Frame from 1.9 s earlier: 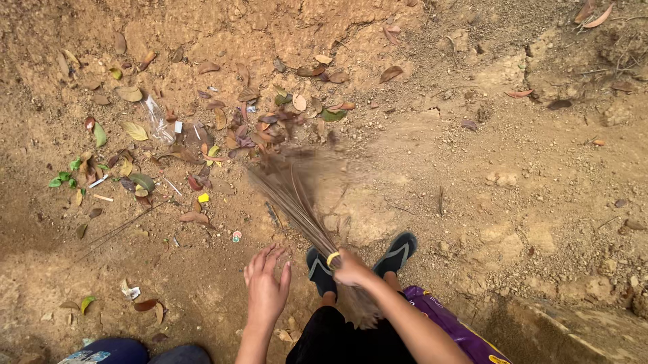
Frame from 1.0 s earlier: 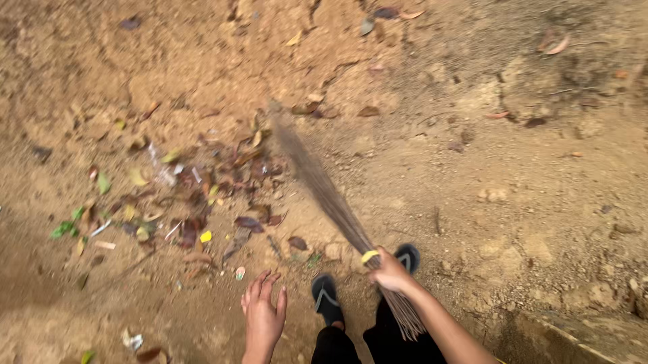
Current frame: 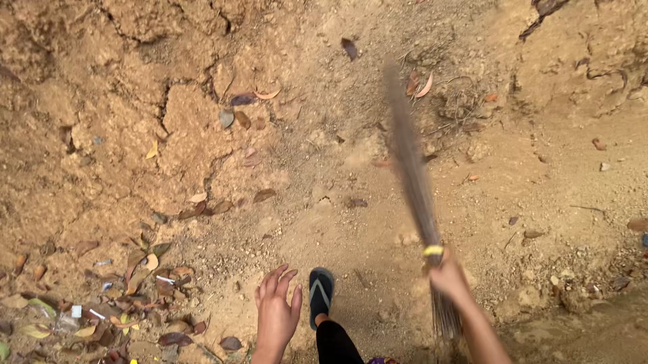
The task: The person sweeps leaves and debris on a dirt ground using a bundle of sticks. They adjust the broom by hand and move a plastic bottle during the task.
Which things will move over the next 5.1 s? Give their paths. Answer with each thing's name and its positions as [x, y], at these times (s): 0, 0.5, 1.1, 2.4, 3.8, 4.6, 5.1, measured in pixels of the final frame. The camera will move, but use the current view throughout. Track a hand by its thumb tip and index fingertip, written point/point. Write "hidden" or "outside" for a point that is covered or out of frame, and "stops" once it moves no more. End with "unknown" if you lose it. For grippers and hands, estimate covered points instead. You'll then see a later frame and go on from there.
stick broom with yellow band: [420, 202] [401, 188] [294, 190] [305, 246] [120, 322] [113, 326] outside
left hand: [298, 290]/[293, 273] [305, 265]/[300, 249] [271, 284]/[262, 268] outside outside outside outside
right hand: [427, 264]/[431, 253] [442, 256]/[436, 231] [320, 238]/[320, 211] [309, 302]/[312, 293] [182, 361]/[180, 332] [183, 333]/[176, 320] outside

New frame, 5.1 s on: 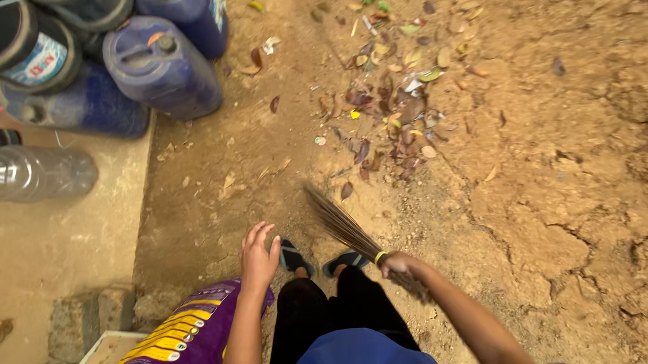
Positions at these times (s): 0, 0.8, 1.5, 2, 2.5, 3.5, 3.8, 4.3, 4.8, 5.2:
stick broom with yellow band: [356, 239] [267, 192] [324, 34] [267, 63] [259, 60] [330, 54] [362, 63] [371, 116] [362, 103] [361, 91]
left hand: [277, 239]/[271, 227] [160, 264]/[153, 254] [201, 135]/[196, 128] [191, 87]/[188, 83] [175, 28]/[175, 19] [254, 6]/[262, 2] outside [324, 11]/[333, 11] [334, 4]/[344, 5] [333, 10]/[342, 12]
right hand: [382, 270]/[382, 272] [283, 227]/[288, 224] [325, 70]/[326, 71] [280, 84]/[283, 86] [274, 74]/[275, 76] [305, 55]/[307, 59] [318, 74]/[327, 79] [342, 109]/[342, 113] [314, 98]/[323, 106] [325, 90]/[335, 101]

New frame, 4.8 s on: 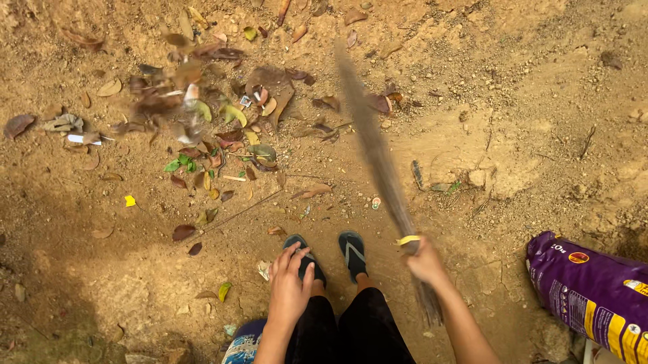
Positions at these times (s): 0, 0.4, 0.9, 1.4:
stick broom with yellow band: [388, 187] [351, 181] [433, 191] [381, 208]
left hand: [311, 266]/[305, 250] [314, 263]/[310, 247] [318, 270]/[314, 253] [328, 272]/[325, 255]
right hand: [402, 256]/[406, 240] [365, 231]/[367, 212] [421, 234]/[426, 228] [395, 283]/[395, 262]

